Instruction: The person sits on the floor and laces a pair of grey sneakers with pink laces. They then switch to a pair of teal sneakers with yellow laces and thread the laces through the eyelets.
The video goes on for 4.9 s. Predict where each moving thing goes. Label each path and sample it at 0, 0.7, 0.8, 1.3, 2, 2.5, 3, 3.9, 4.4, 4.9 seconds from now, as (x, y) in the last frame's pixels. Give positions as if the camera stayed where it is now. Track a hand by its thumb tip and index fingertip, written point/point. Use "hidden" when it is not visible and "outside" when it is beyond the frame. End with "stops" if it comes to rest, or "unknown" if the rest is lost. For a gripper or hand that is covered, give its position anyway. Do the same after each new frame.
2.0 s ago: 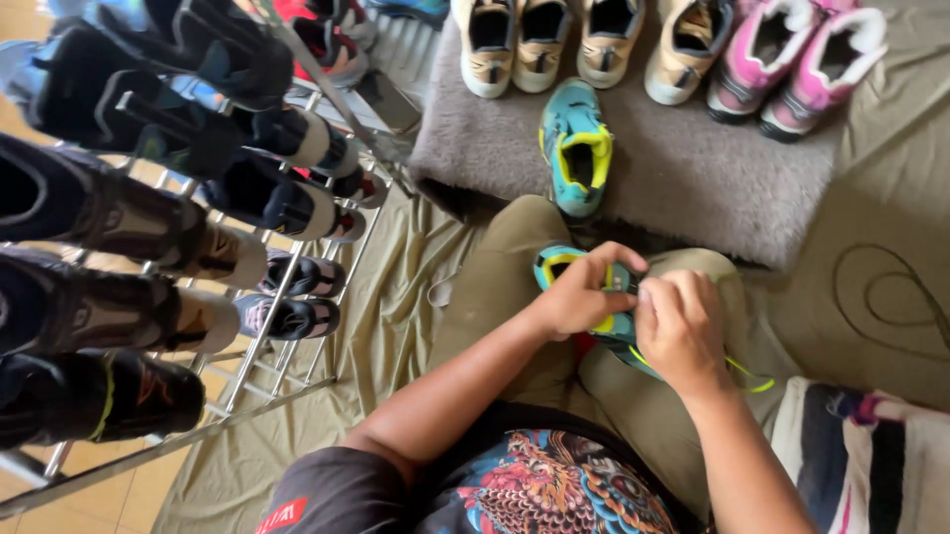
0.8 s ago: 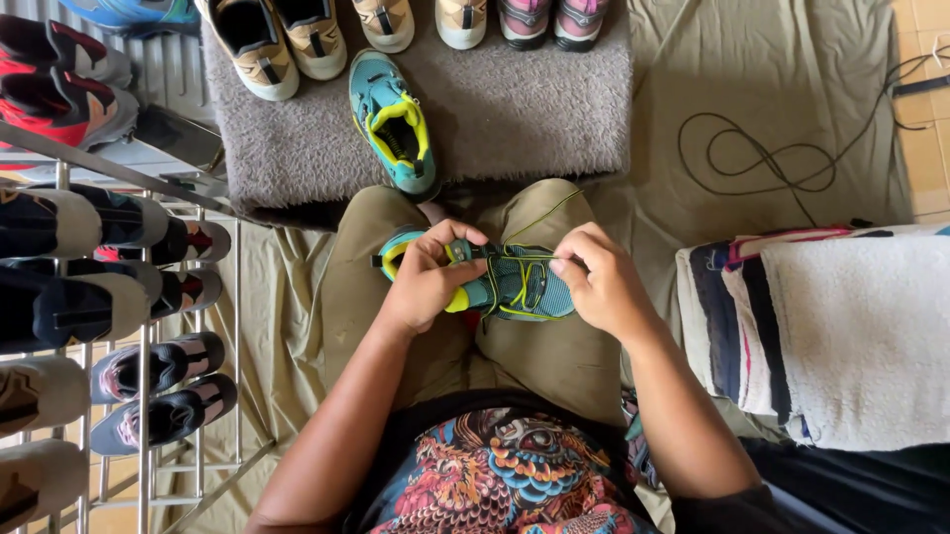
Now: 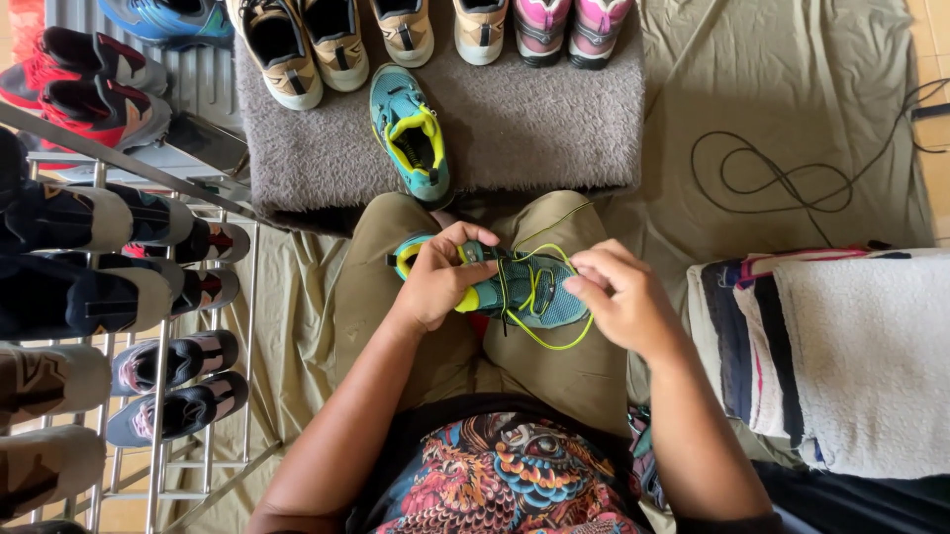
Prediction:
teal sneaker with yellow lining: (494, 285) (499, 282) (500, 283) (496, 280) (496, 270) (491, 256) stops
neon yellow shoelace: (543, 282) (494, 324) (500, 308) (497, 293) (532, 271) (674, 274) (653, 301) (549, 241) stops
left hand: (499, 269)/(494, 243) (494, 247)/(491, 218) (495, 248)/(488, 219) (485, 234)/(477, 217) (485, 253)/(483, 200) (478, 233)/(498, 204) (491, 246)/(502, 216) (501, 257)/(516, 211) (496, 249)/(506, 206) (495, 251)/(505, 207)
right hand: (565, 282)/(570, 269) (512, 482)/(521, 482) (491, 386)/(500, 391) (485, 344)/(505, 353) (557, 261)/(563, 271) (880, 359)/(881, 350) outside/(940, 354) (528, 265)/(529, 267) stops

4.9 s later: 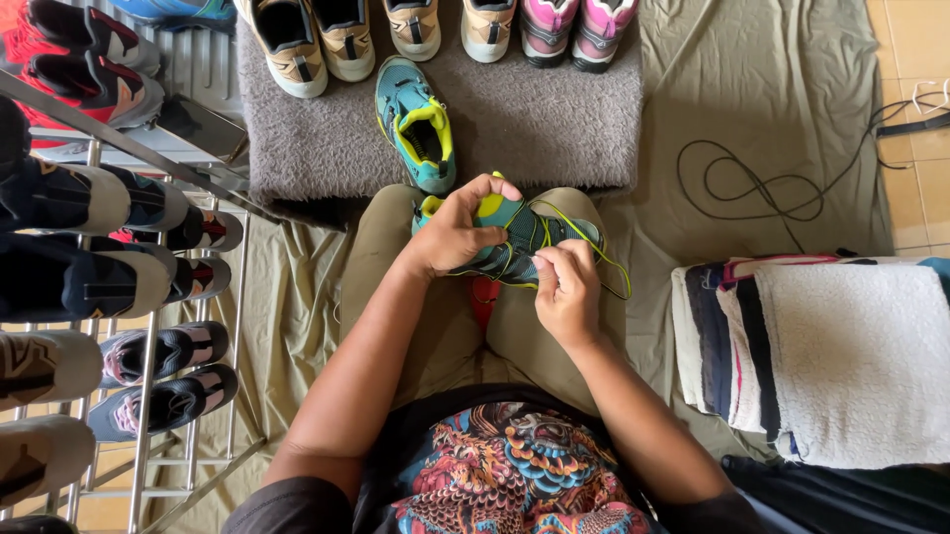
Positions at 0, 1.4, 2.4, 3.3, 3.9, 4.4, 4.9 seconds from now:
neon yellow shoelace: (564, 230) (578, 233) (601, 209) (531, 246) stops
left hand: (505, 238)/(516, 195) (508, 245)/(518, 200) (502, 247)/(518, 204) (505, 253)/(515, 208) (510, 235)/(510, 214) (511, 223)/(495, 212) (494, 215)/(498, 192)
right hand: (537, 254)/(534, 256) (516, 239)/(517, 236) (796, 166)/(809, 176) (535, 236)/(542, 242) (539, 233)/(532, 247) (506, 262)/(534, 258) (531, 279)/(533, 274)

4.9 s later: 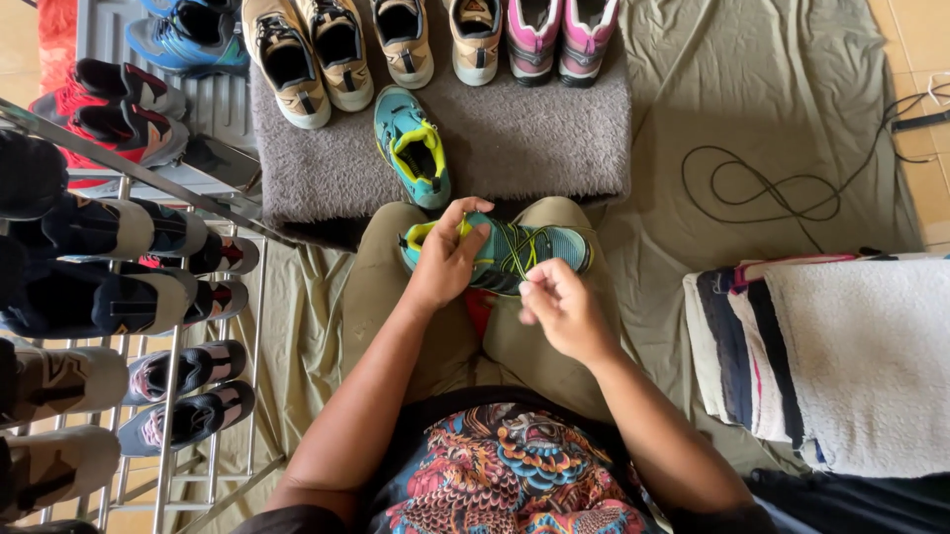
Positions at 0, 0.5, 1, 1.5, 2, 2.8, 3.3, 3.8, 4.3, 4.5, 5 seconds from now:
neon yellow shoelace: (522, 257) (571, 269) (602, 287) (524, 248) (518, 250) (535, 242) (539, 245) (533, 240) (519, 260) (512, 267) (530, 264)
left hand: (483, 230)/(486, 208) (488, 228)/(491, 207) (475, 280)/(490, 201) (485, 253)/(490, 189) (486, 242)/(486, 182) (482, 238)/(489, 192) (485, 227)/(493, 203) (500, 258)/(493, 209) (498, 267)/(490, 210) (499, 269)/(490, 212) (485, 245)/(476, 219)
right hand: (522, 289)/(524, 285) (699, 350)/(691, 340) (786, 328)/(794, 317) (507, 266)/(503, 260) (503, 265)/(499, 264) (484, 260)/(493, 259) (494, 259)/(501, 258) (607, 192)/(605, 195) (535, 239)/(538, 231) (512, 250)/(507, 250) (577, 254)/(576, 261)

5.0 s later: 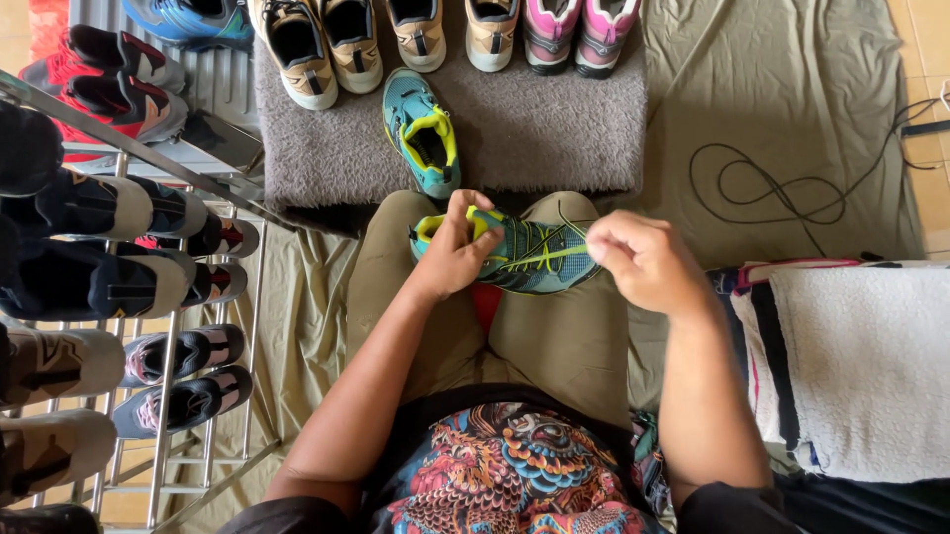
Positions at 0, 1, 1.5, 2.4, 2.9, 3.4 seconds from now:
neon yellow shoelace: (546, 255) (600, 236) (639, 230) (517, 266) (514, 271) (514, 280)
left hand: (500, 234)/(491, 207) (492, 245)/(496, 219) (492, 245)/(489, 227) (492, 254)/(490, 234) (490, 255)/(481, 215) (498, 253)/(477, 197)
right hand: (596, 248)/(594, 255) (746, 176)/(739, 175) (840, 146)/(863, 158) (518, 236)/(510, 238) (499, 238)/(489, 234) (506, 224)/(504, 224)

